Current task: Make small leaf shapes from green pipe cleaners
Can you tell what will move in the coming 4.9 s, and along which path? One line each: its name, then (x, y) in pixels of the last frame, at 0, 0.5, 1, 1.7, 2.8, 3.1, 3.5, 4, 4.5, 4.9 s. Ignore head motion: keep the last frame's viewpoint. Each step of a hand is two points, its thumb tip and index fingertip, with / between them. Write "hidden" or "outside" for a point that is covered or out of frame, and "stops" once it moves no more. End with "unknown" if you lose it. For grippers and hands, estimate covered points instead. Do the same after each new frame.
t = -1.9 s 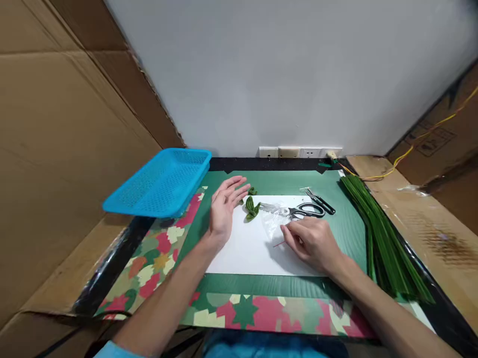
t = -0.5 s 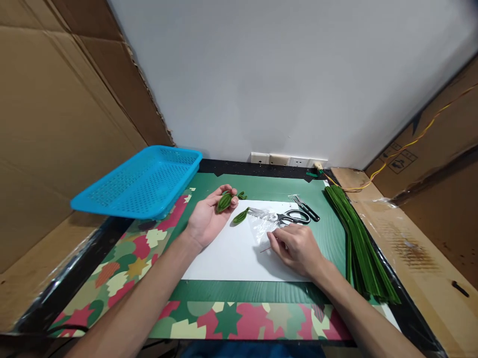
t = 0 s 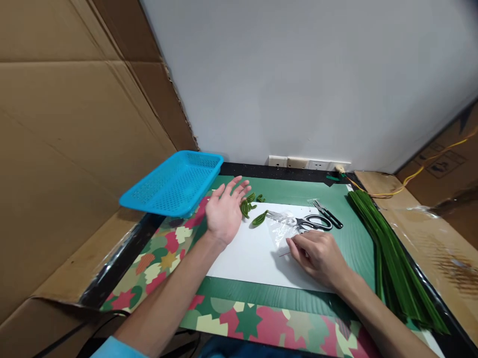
long green pipe cleaner: hidden hidden hidden hidden (297, 216) (285, 209) (293, 214) (288, 235) (278, 230) (278, 222)
left hand: (223, 183)/(241, 178) (250, 201)/(254, 197) (279, 241)/(287, 247) (275, 234)/(281, 242) (258, 199)/(270, 204) (259, 194)/(262, 200) (275, 208)/(270, 213) (276, 211)/(272, 202) (275, 206)/(269, 204) (270, 201)/(262, 204)
right hand: (288, 237)/(298, 255) (288, 235)/(299, 251) (360, 242)/(356, 238) (372, 255)/(370, 255) (335, 250)/(319, 224) (327, 224)/(305, 212) (311, 202)/(307, 202) (295, 238)/(282, 228) (282, 245)/(288, 246) (287, 237)/(291, 240)

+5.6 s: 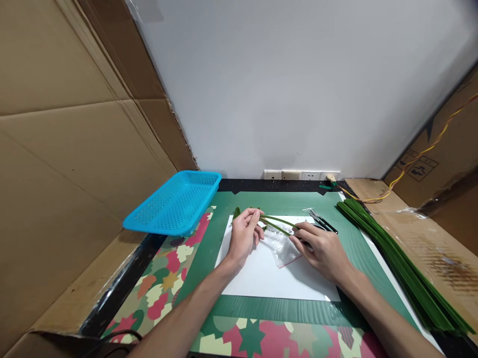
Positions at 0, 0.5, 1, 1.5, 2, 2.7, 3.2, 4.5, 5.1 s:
long green pipe cleaner: (277, 224) (284, 220) (294, 217) (294, 231) (309, 227) (302, 217) (305, 227) (295, 217) (291, 234)
left hand: (264, 210)/(264, 216) (269, 213)/(270, 220) (272, 217)/(272, 221) (276, 218)/(277, 222) (286, 227)/(287, 234) (281, 222)/(280, 227) (282, 223)/(282, 227) (277, 221)/(276, 218) (284, 229)/(283, 230)
right hand: (293, 236)/(294, 242) (304, 225)/(302, 231) (308, 220)/(311, 199) (288, 235)/(285, 224) (294, 226)/(294, 230) (329, 204)/(324, 206) (291, 235)/(286, 229) (305, 221)/(328, 193) (293, 237)/(305, 242)

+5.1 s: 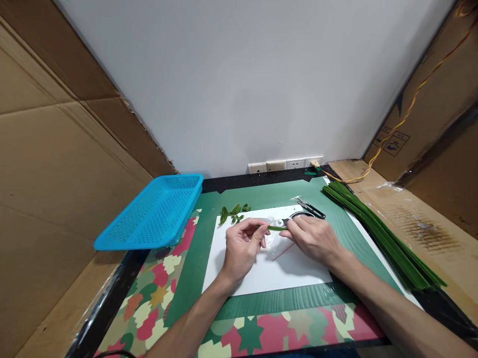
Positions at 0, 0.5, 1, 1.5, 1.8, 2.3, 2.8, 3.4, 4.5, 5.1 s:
long green pipe cleaner: (279, 229) (282, 212) (267, 225) (268, 224) (271, 220) (268, 217) (258, 227) (256, 227) (257, 225) (259, 224)
left hand: (271, 225)/(270, 226) (264, 218)/(264, 221) (263, 216)/(271, 222) (246, 209)/(254, 216) (249, 211)/(255, 217) (245, 209)/(251, 214) (272, 224)/(277, 225) (269, 222)/(280, 223) (270, 222)/(279, 222) (267, 219)/(278, 219)
right hand: (281, 231)/(294, 234) (306, 213)/(313, 230) (280, 225)/(296, 244) (279, 231)/(282, 232) (286, 227)/(280, 221) (288, 221)/(288, 215) (282, 232)/(282, 227) (283, 231)/(285, 229) (283, 232)/(283, 229) (286, 225)/(286, 223)

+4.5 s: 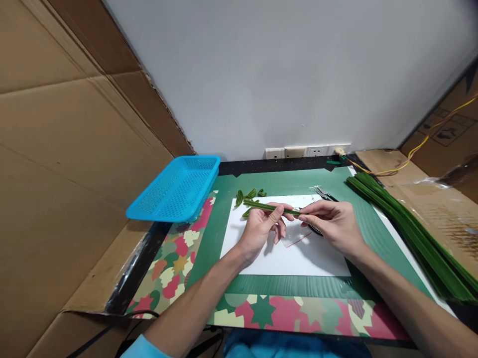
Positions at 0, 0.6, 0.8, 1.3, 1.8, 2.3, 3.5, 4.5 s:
long green pipe cleaner: (272, 208) (274, 207) (276, 206) (274, 204) (280, 209) (304, 219) (270, 213) (255, 200)
large black and white scissors: (308, 224) (308, 224) (308, 224) (308, 224) (308, 224) (308, 224) (313, 200) (284, 224)
left hand: (287, 206)/(295, 207) (284, 203)/(294, 204) (282, 201)/(290, 202) (280, 200)/(287, 203) (282, 206)/(288, 208) (289, 215)/(294, 220) (279, 201)/(283, 203) (258, 190)/(263, 188)
right hand: (299, 218)/(300, 215) (304, 211)/(304, 209) (300, 215)/(301, 207) (304, 210)/(302, 209) (311, 211)/(309, 207) (324, 200)/(322, 201) (328, 206)/(322, 191) (312, 224)/(285, 238)

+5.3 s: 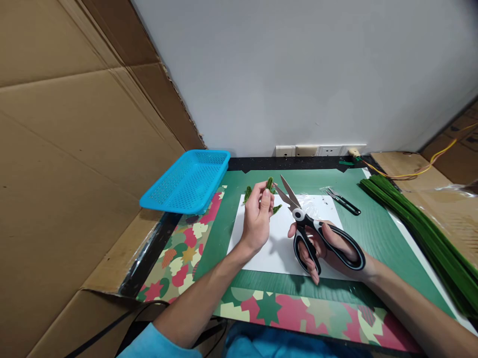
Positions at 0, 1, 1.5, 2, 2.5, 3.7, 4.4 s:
left hand: (271, 189)/(276, 188) (273, 191)/(276, 186) (272, 191)/(275, 185) (270, 191)/(276, 186) (272, 191)/(275, 184) (270, 190)/(269, 198) (274, 194)/(271, 192)
right hand: (321, 224)/(292, 233) (320, 224)/(288, 228) (322, 221)/(289, 227) (322, 220)/(290, 228) (321, 219)/(290, 227) (312, 219)/(285, 225) (310, 218)/(286, 226)

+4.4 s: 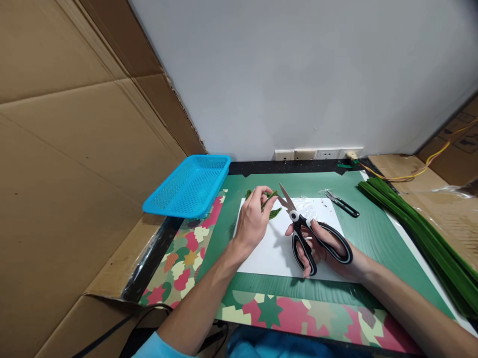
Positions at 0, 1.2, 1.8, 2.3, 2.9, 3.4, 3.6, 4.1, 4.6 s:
long green pipe cleaner: (268, 200) (274, 200) (282, 205) (286, 205) (284, 210) (289, 208) (290, 211) (286, 222) (282, 221)
large black and white scissors: (298, 220) (303, 214) (303, 213) (307, 215) (306, 216) (305, 223) (307, 225) (312, 241) (310, 240)
left hand: (274, 197)/(271, 196) (277, 200)/(280, 200) (284, 206)/(288, 203) (284, 208)/(289, 204) (289, 209)/(290, 207) (292, 207)/(293, 212) (289, 213)/(297, 211) (298, 226)/(298, 226) (296, 224)/(299, 227)
right hand: (309, 220)/(286, 228) (318, 209)/(293, 226) (320, 209)/(294, 222) (327, 212)/(295, 227) (325, 213)/(294, 229) (328, 232)/(291, 236) (335, 244)/(291, 236) (343, 279)/(291, 234) (338, 279)/(289, 239)

